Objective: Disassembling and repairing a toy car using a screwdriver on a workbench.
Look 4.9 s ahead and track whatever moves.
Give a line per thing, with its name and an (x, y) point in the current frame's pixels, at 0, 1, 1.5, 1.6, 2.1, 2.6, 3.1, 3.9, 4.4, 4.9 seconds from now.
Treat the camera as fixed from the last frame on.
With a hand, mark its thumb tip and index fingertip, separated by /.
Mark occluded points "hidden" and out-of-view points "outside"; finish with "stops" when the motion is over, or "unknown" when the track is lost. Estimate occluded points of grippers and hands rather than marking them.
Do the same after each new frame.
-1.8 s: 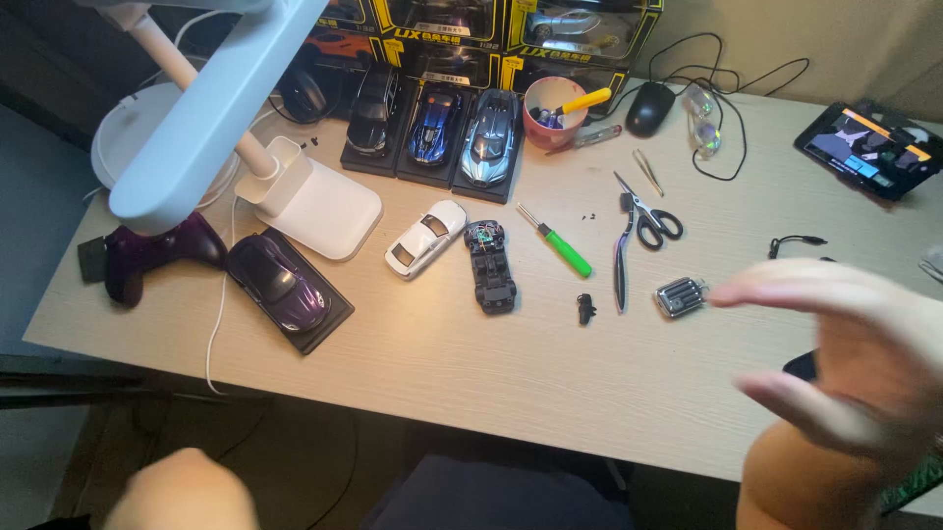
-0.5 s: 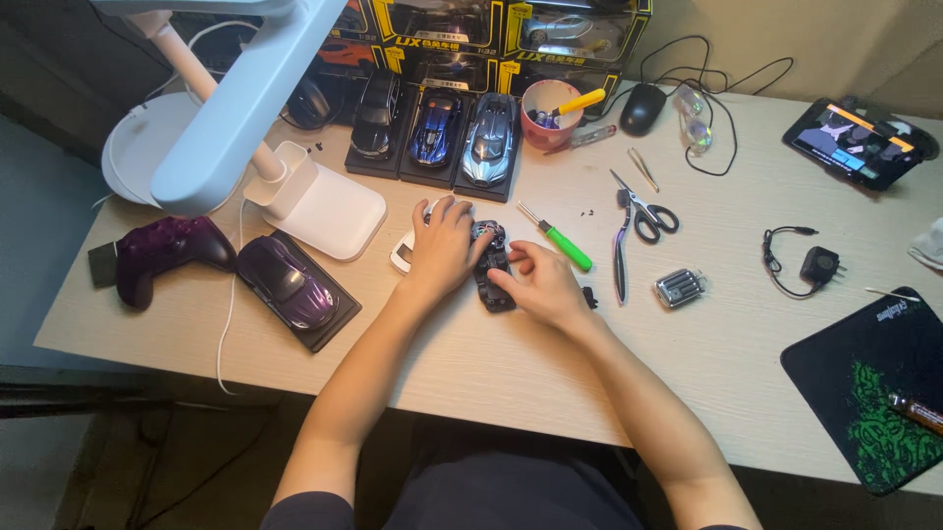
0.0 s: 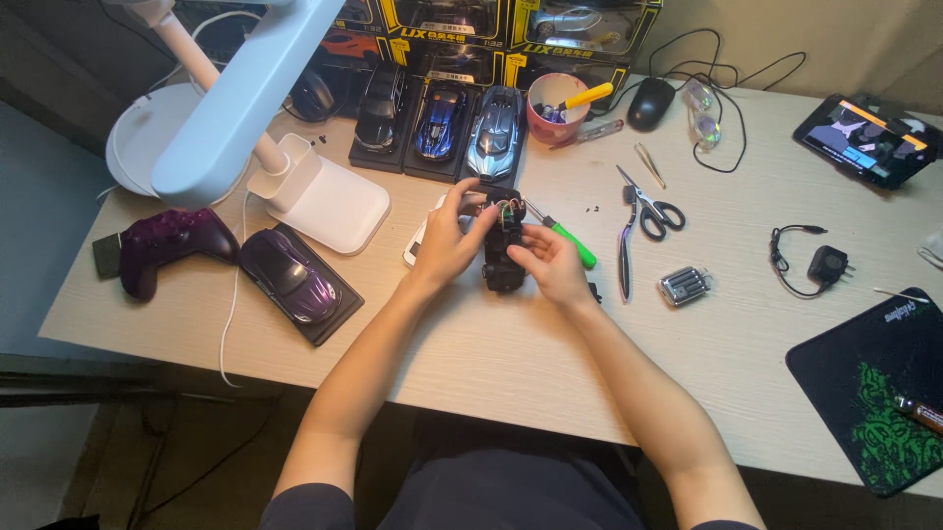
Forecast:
white toy car body shell: (418, 244) (418, 244) (418, 244) (449, 228) (452, 222) (440, 218) (437, 215) (437, 215) (438, 216) (435, 208)
black toy car chassis: (504, 241) (506, 238) (517, 233) (520, 228) (522, 228) (511, 237) (519, 228) (498, 249) (513, 266) (513, 266)
left hand: (495, 213)/(476, 182) (490, 206)/(490, 198) (479, 214)/(470, 203) (478, 231)/(452, 193) (467, 233)/(439, 197) (447, 239)/(422, 200) (461, 205)/(446, 187) (495, 228)/(473, 229) (454, 231)/(424, 204) (449, 212)/(416, 194)
right hand: (511, 252)/(518, 227) (514, 244)/(521, 225) (528, 236)/(530, 220) (533, 233)/(533, 217) (534, 232)/(541, 211) (510, 249)/(525, 221) (521, 240)/(533, 217) (511, 260)/(519, 232) (518, 259)/(520, 239) (589, 292)/(603, 283)

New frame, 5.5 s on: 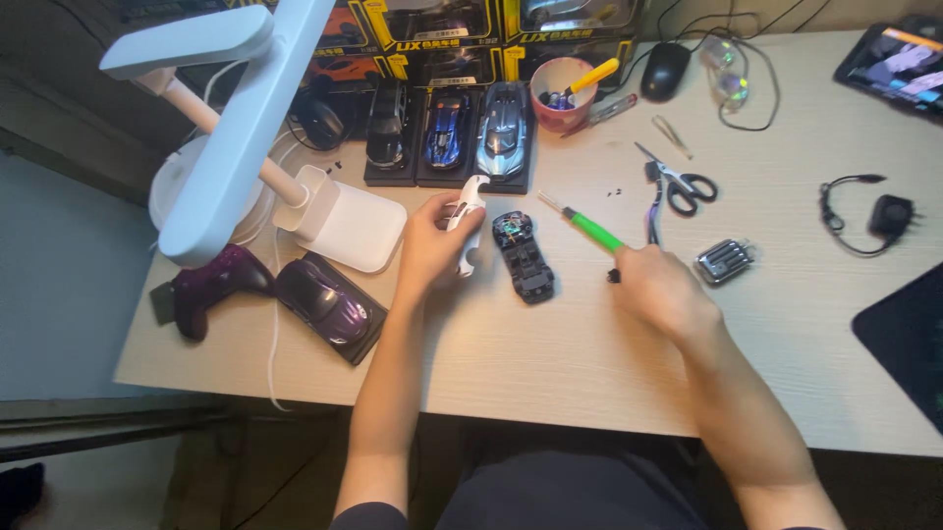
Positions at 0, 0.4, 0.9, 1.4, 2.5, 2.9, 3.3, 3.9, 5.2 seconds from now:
white toy car body shell: (469, 224) (483, 215) (491, 220) (487, 223) (496, 236) (497, 234) (493, 234) (491, 232) (481, 229)
small black plastic car part: (614, 275) (544, 223) (511, 208) (503, 209) (497, 212) (500, 210) (492, 209) (489, 208) hidden
left hand: (485, 210)/(460, 195) (470, 191)/(488, 193) (473, 202)/(492, 192) (474, 210)/(493, 195) (477, 221)/(502, 231) (481, 219)/(504, 228) (477, 218)/(503, 221) (475, 216)/(500, 220) (476, 203)/(497, 195)
right hand: (620, 285)/(629, 274) (550, 231)/(533, 212) (515, 210)/(499, 197) (503, 211)/(508, 184) (498, 212)/(516, 187) (501, 211)/(512, 197) (498, 210)/(499, 223) (496, 211)/(494, 211) (527, 209)/(530, 197)

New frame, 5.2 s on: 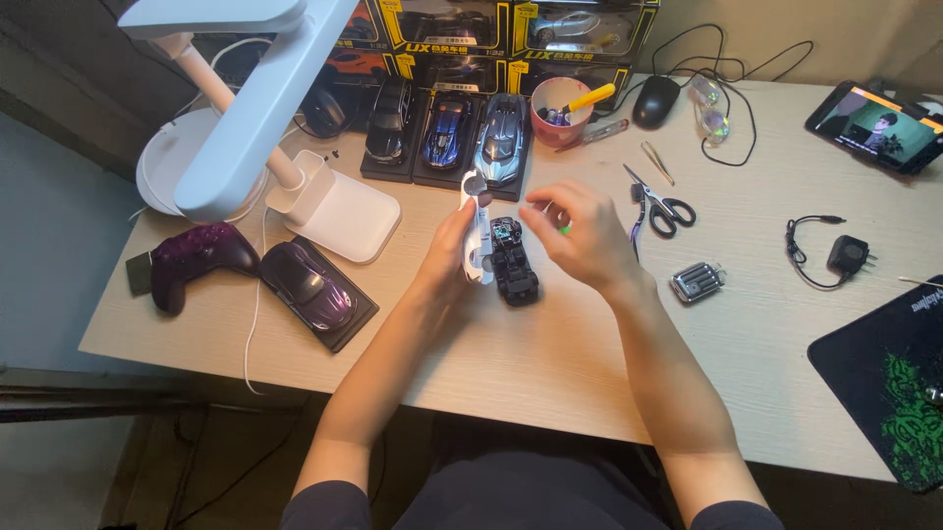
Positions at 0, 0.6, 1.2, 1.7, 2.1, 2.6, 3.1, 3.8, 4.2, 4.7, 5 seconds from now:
white toy car body shell: (476, 227) (479, 220) (507, 244) (510, 258) (508, 256) (505, 253) (504, 253) (499, 227) (503, 222) (501, 218) (502, 213)
black toy car chassis: (511, 261) (511, 261) (511, 261) (511, 261) (513, 281) (513, 278) (515, 275) hidden hidden hidden (523, 216)
left hand: (472, 203)/(492, 198) (445, 192)/(487, 195) (504, 237)/(499, 221) (511, 259)/(497, 267) (508, 254)/(493, 262) (504, 251)/(489, 253) (498, 237)/(487, 256) (486, 207)/(490, 221) (501, 220)/(494, 212) (496, 217)/(496, 207) (491, 216)/(494, 199)
right hand: (522, 212)/(526, 200) (486, 259)/(484, 224) (509, 274)/(528, 242) (512, 289)/(532, 269) (508, 282)/(534, 272) (506, 275)/(529, 267) (503, 265)/(524, 267) (505, 229)/(506, 235) (502, 231)/(501, 232) (498, 234)/(505, 226) (496, 235)/(515, 226)

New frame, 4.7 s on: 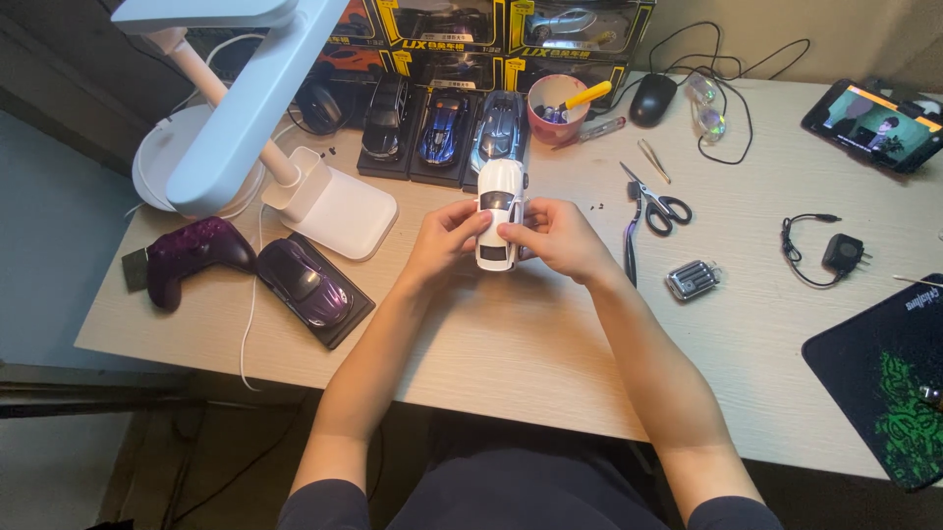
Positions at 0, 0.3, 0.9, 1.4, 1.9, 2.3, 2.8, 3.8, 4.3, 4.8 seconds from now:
white toy car body shell: (498, 215) (499, 210) (491, 208) (467, 207) (473, 222) (479, 223) (482, 225) (506, 237) (508, 240) (510, 244)
black toy car chassis: hidden (517, 211) (505, 212) (483, 215) (473, 217) (479, 218) (482, 221) (507, 234) (511, 239) (516, 243)
tiny black screw: (601, 206) (601, 206) (601, 206) (601, 206) (601, 206) (601, 206) (601, 206) (603, 203) (533, 193) (531, 195)
left hand: (494, 214)/(494, 204) (488, 213)/(492, 196) (473, 206)/(481, 186) (497, 223)/(496, 216) (472, 222)/(498, 213) (477, 222)/(500, 212) (477, 219)/(505, 215) (502, 230)/(526, 233) (508, 238)/(527, 233) (515, 244)/(528, 232)
right hand: (495, 231)/(503, 223) (493, 232)/(513, 223) (487, 233)/(500, 215) (485, 275)/(486, 232) (598, 204)/(589, 182) (705, 183)/(699, 171) (634, 196)/(632, 188) (608, 199)/(608, 204) (541, 194)/(537, 190) (535, 193)/(534, 191)

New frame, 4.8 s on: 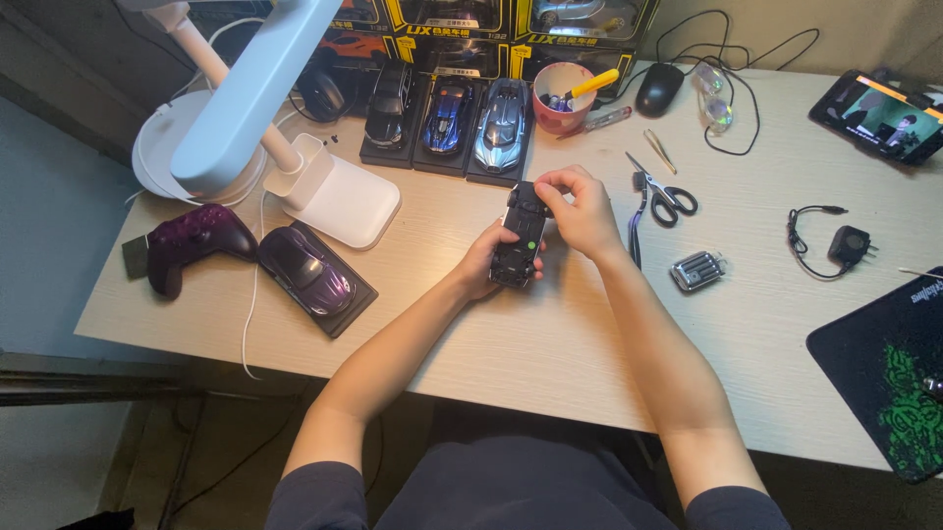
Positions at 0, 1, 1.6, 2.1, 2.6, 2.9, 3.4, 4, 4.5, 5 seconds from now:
white toy car body shell: (514, 236) (512, 232) (506, 228) (494, 203) (493, 205) (477, 202) (480, 212) (483, 214) (487, 216) (495, 220)
black toy car chassis: (520, 234) (515, 229) (508, 224) (506, 208) (505, 210) (493, 210) (482, 209) (485, 210) (488, 213) (499, 219)
left hand: (519, 235)/(532, 224) (513, 228)/(529, 222) (506, 226)/(527, 220) (500, 231)/(493, 199) (496, 231)/(486, 195) (498, 223)/(493, 202) (481, 208)/(500, 207) (482, 208)/(505, 210) (486, 211)/(507, 211) (501, 221)/(508, 212)
right hand: (540, 184)/(538, 182) (579, 162)/(572, 166) (606, 178)/(603, 175) (548, 171)/(517, 182) (540, 189)/(518, 190) (530, 195)/(523, 177) (541, 179)/(535, 181) (549, 182)/(534, 175) (544, 181)/(534, 175) (544, 184)/(543, 168)

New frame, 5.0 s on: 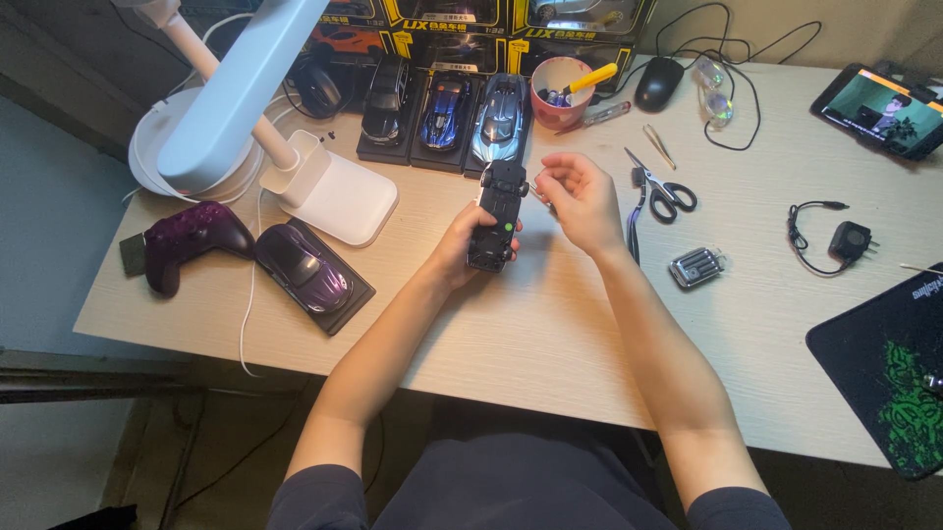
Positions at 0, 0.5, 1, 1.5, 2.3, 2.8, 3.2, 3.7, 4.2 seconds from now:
white toy car body shell: (492, 216) (500, 220) (499, 220) (504, 222) (503, 226) (496, 219) (497, 218) (469, 200) (469, 199)
black toy car chassis: (497, 215) (508, 224) (511, 227) (514, 230) (504, 221) (498, 214) (498, 213) (472, 197) (472, 196)
tiny black screw: (607, 194) (607, 194) (607, 194) (607, 194) (607, 194) (607, 191) (605, 190) (494, 245) (492, 242)
left hand: (498, 217)/(506, 208) (508, 230)/(518, 215) (513, 232)/(519, 217) (513, 234)/(524, 217) (501, 218)/(525, 221) (461, 185)/(514, 207) (453, 186)/(513, 204) (440, 184)/(485, 182) (437, 183)/(481, 177)
right hand: (541, 179)/(541, 163) (536, 178)/(536, 176) (535, 182)/(535, 178) (534, 189)/(537, 180) (613, 170)/(614, 165) (607, 196)/(608, 190) (604, 186)/(607, 187) (498, 243)/(502, 241) (492, 242)/(500, 239)

